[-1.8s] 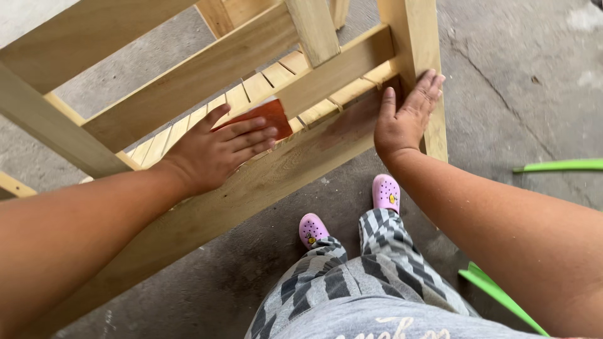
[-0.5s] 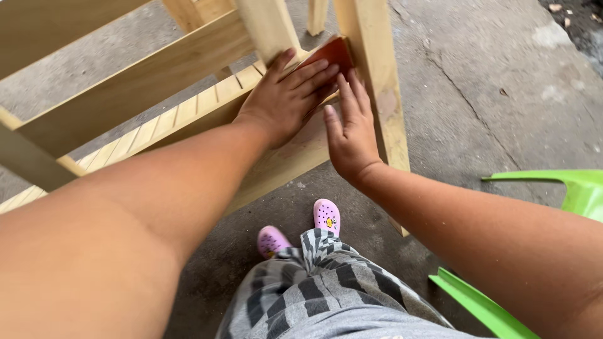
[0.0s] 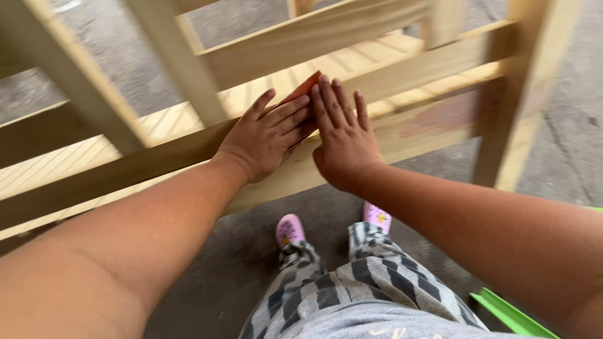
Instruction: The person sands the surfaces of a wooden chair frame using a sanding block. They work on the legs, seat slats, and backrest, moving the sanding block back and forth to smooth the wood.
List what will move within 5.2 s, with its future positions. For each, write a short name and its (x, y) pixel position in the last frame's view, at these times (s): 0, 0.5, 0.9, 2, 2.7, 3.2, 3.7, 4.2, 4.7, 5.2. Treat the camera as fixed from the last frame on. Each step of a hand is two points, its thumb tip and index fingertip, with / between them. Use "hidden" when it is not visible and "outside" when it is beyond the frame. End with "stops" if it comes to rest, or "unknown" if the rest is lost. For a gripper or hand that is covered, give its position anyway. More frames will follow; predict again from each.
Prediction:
orange-red sanding block: (303, 97) (261, 99) hidden hidden hidden (283, 93) (286, 91) (289, 89) (270, 82) (150, 107)
left hand: (293, 143)/(311, 121) (273, 135)/(275, 116) (301, 130)/(302, 132) (299, 121)/(302, 122) (254, 122)/(251, 124) (292, 99)/(292, 98) (302, 87)/(297, 98) (291, 92)/(291, 104) (291, 97)/(279, 79) (180, 114)/(140, 102)
right hand: (321, 146)/(316, 87) (290, 149)/(259, 106) (324, 154)/(296, 102) (339, 156)/(312, 100) (341, 159)/(360, 93) (343, 147)/(345, 76) (341, 152)/(342, 77) (343, 153)/(344, 76) (337, 156)/(341, 74) (334, 147)/(335, 66)

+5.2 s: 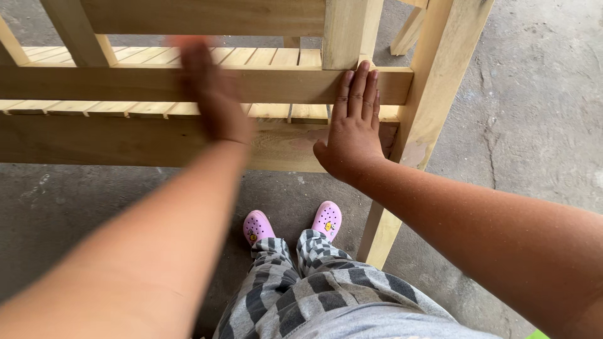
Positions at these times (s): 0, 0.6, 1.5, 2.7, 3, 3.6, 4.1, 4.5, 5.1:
orange-red sanding block: (191, 44) (266, 59) (371, 79) (289, 135) (388, 141) (386, 123) (222, 125) (183, 129) (408, 142)
left hand: (212, 60)/(185, 37) (247, 79)/(249, 72) (359, 127)/(375, 105) (263, 164)/(287, 152) (353, 165)/(385, 151) (354, 158)/(386, 147) (212, 157)/(236, 144) (175, 158)/(201, 145) (370, 169)/(405, 159)
right hand: (328, 138)/(353, 70) (321, 140)/(342, 73) (362, 160)/(390, 99) (281, 199)/(299, 155) (350, 169)/(393, 154) (402, 103)/(384, 114) (211, 101)/(208, 115) (185, 125)/(185, 124) (444, 132)/(408, 136)

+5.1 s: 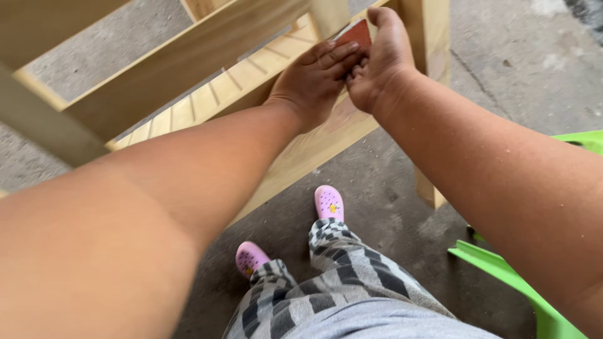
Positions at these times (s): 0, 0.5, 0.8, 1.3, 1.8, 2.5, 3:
orange-red sanding block: (352, 40) (325, 59) (219, 116) (73, 187) hidden hidden (101, 58)
left hand: (336, 88)/(359, 59) (314, 111)/(326, 86) (226, 163)/(240, 132) (104, 233)/(102, 199) (124, 101)/(116, 99) (115, 82)/(128, 71) (127, 69)/(125, 58)
right hand: (378, 5)/(349, 36) (325, 25)/(318, 55) (203, 83)/(203, 117) (81, 150)/(99, 159) (187, 124)/(174, 57) (198, 114)/(186, 52) (197, 113)/(184, 50)

